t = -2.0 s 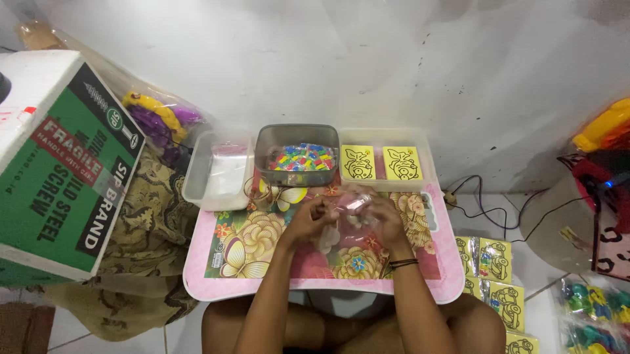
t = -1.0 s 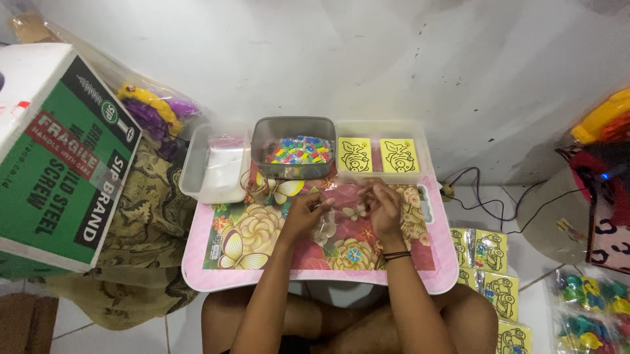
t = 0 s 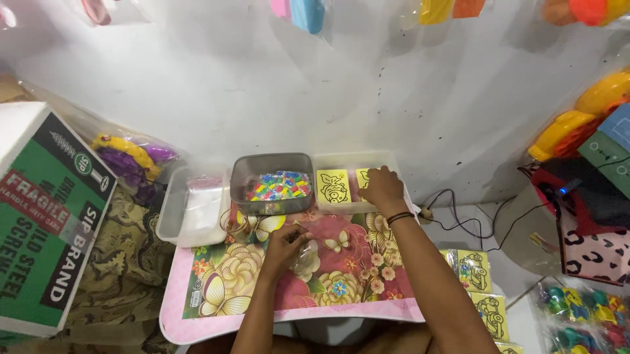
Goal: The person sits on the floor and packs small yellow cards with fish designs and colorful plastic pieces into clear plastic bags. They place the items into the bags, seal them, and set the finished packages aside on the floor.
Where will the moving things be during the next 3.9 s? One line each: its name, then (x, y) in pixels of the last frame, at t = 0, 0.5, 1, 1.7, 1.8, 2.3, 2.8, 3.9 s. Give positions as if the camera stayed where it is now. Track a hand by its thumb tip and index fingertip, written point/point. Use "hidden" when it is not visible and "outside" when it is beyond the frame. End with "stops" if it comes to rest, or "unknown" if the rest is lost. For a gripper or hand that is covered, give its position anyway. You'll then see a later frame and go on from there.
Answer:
yellow fish card: (365, 181) (369, 179) (360, 202) (353, 219) (355, 219) (356, 223) (346, 232) (334, 240)
left hand: (314, 236)/(311, 239) (313, 234)/(311, 239) (302, 227)/(303, 237) (310, 234)/(307, 241) (312, 234)/(308, 242) (316, 238)/(312, 245) stops
right hand: (358, 193)/(369, 181) (362, 188)/(365, 182) (386, 200)/(381, 204) (373, 214)/(388, 199) (376, 213)/(390, 199) (378, 214)/(390, 199) (363, 218)/(370, 199) (347, 229)/(360, 198)

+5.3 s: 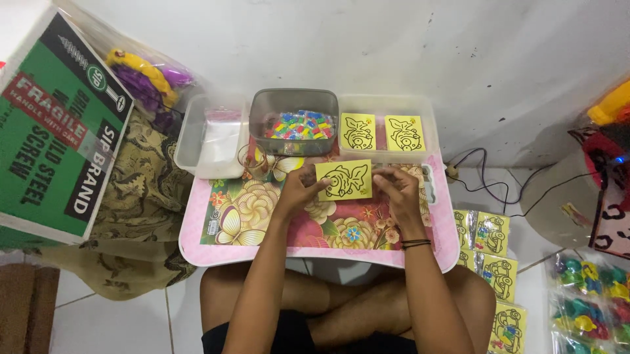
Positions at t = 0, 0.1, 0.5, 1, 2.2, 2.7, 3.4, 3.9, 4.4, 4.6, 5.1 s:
clear plastic bag: (351, 181) (347, 183) (342, 186) (343, 180) (349, 186) (347, 186) (340, 180) (338, 182) (338, 188) (336, 189) (330, 188)
yellow fish card: (344, 181) (339, 183) (332, 186) (333, 180) (339, 185) (337, 185) (331, 181) (330, 182) (334, 187) (334, 188) (329, 187)
left hand: (332, 182)/(328, 176) (335, 183)/(332, 169) (333, 185)/(328, 174) (326, 175)/(326, 173) (331, 181)/(333, 174) (332, 183)/(331, 175) (325, 177)/(326, 171) (325, 177)/(324, 171) (330, 183)/(326, 181) (329, 173)/(329, 181) (326, 169)/(328, 173)
right hand: (374, 176)/(373, 171) (370, 182)/(367, 175) (364, 189)/(362, 184) (369, 181)/(365, 174) (365, 185)/(367, 182) (363, 186)/(364, 183) (383, 176)/(377, 181) (426, 155)/(423, 161) (312, 130)/(298, 126) (301, 130)/(294, 128) (303, 136)/(294, 135)

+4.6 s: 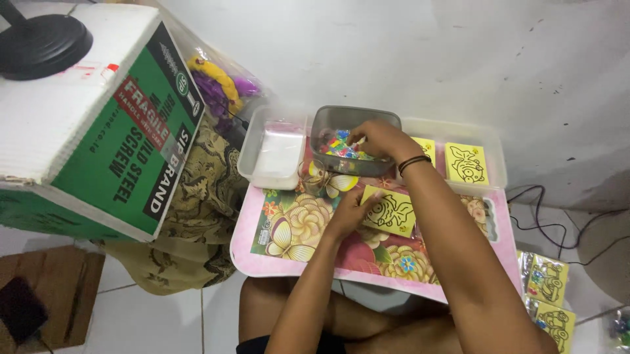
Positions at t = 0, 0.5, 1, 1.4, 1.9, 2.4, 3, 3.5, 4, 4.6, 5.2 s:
small packet of colorful pieces: hidden hidden (346, 153) (433, 160) (438, 215) (404, 200) (404, 201) (391, 195) stops
left hand: (384, 195)/(382, 203) (385, 192)/(387, 196) (383, 193)/(384, 203) (378, 193)/(376, 201) (375, 188)/(375, 198) (388, 201)/(379, 195) (392, 205)/(385, 196) (389, 201)/(383, 193) (387, 205)/(384, 200) (392, 206)/(390, 200) (393, 209)/(393, 201)
right hand: (357, 148)/(349, 145) (357, 154)/(347, 152) (350, 155)/(348, 156) (447, 152)/(451, 142) (452, 217)/(457, 208) (418, 203)/(430, 199) (413, 208)/(420, 198) (399, 203)/(406, 198) (404, 205)/(413, 208) (403, 205)/(407, 196) (401, 206)/(408, 203)

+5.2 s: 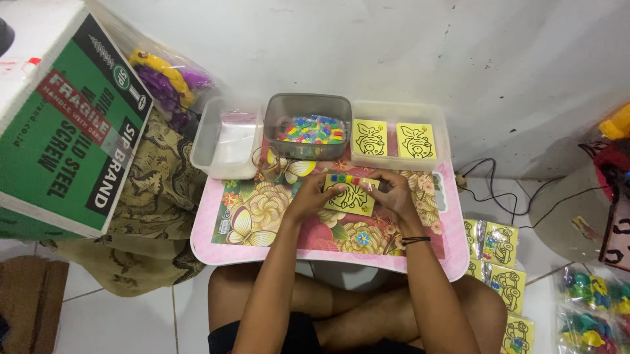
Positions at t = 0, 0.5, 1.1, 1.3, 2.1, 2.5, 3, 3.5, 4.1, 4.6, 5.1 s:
clear plastic bag: (355, 195) (356, 197) (351, 185) (346, 185) (368, 180) (353, 188) (342, 192) (349, 187) (346, 185) (344, 191) (362, 185)
yellow fish card: (350, 195) (352, 197) (344, 185) (341, 185) (368, 179) (351, 188) (339, 193) (345, 187) (341, 185) (342, 191) (360, 186)
small packet of colorful pieces: (345, 179) (343, 180) (332, 171) (329, 170) hidden hidden hidden (333, 172) (331, 172) (324, 172) hidden
left hand: (348, 190)/(348, 182) (349, 190)/(350, 183) (339, 179)/(338, 176) (337, 179)/(335, 176) (333, 182)/(330, 186) (333, 181)/(335, 186) (333, 173)/(333, 175) (337, 181)/(336, 178) (337, 179)/(337, 176) (336, 178)/(334, 175) (328, 188)/(329, 188)
right hand: (357, 187)/(364, 184) (357, 184)/(363, 185) (423, 168)/(421, 162) (417, 156)/(438, 149) (287, 180)/(274, 171) (278, 171)/(274, 169) (274, 165)/(271, 163) (385, 141)/(386, 145) (396, 161)/(397, 169) (318, 155)/(321, 158) (275, 175)/(274, 169)

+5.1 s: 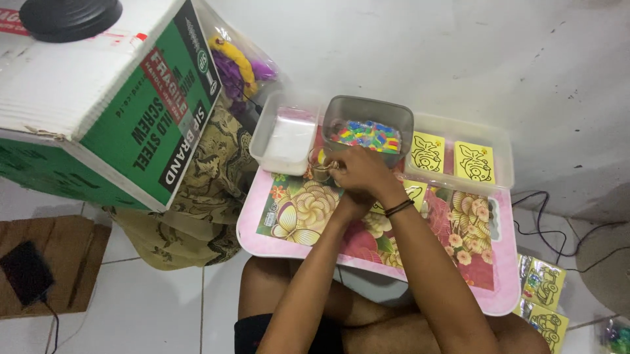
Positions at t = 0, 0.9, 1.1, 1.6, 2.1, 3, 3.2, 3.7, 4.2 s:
clear plastic bag: (411, 197) (412, 198) (403, 200) (399, 194) stops
yellow fish card: (408, 197) (408, 198) (399, 200) (393, 192) stops
thin wooden stick: hidden hidden (337, 156) hidden hidden hidden hidden (474, 208) (479, 212)
left hand: (376, 194)/(375, 194) (380, 188)/(378, 193) (381, 191)/(384, 187) (386, 184)/(383, 182) (385, 180)/(383, 177) (390, 181)/(390, 176) stops
right hand: (331, 173)/(329, 167) (333, 163)/(329, 159) (344, 150)/(340, 143) (499, 171)/(495, 175) (468, 197)/(468, 199) (460, 207)/(462, 208) (460, 207)/(462, 206) (468, 208)/(468, 203) (469, 205)/(473, 201)

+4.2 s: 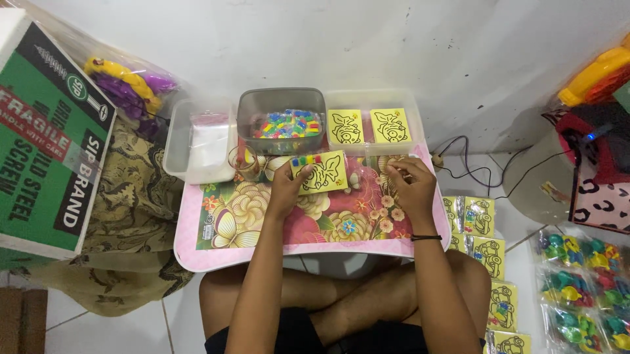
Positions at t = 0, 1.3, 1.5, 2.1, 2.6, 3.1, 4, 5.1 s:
thin wooden stick: (398, 171) (405, 169) hidden hidden hidden hidden (405, 168) (371, 173)
right hand: (388, 168)/(390, 163) (399, 166)/(410, 151) (399, 170)/(400, 157) (400, 163)/(400, 163) (395, 165)/(395, 165) (395, 166)/(396, 164) (399, 164)/(401, 161) (373, 177)/(372, 171)

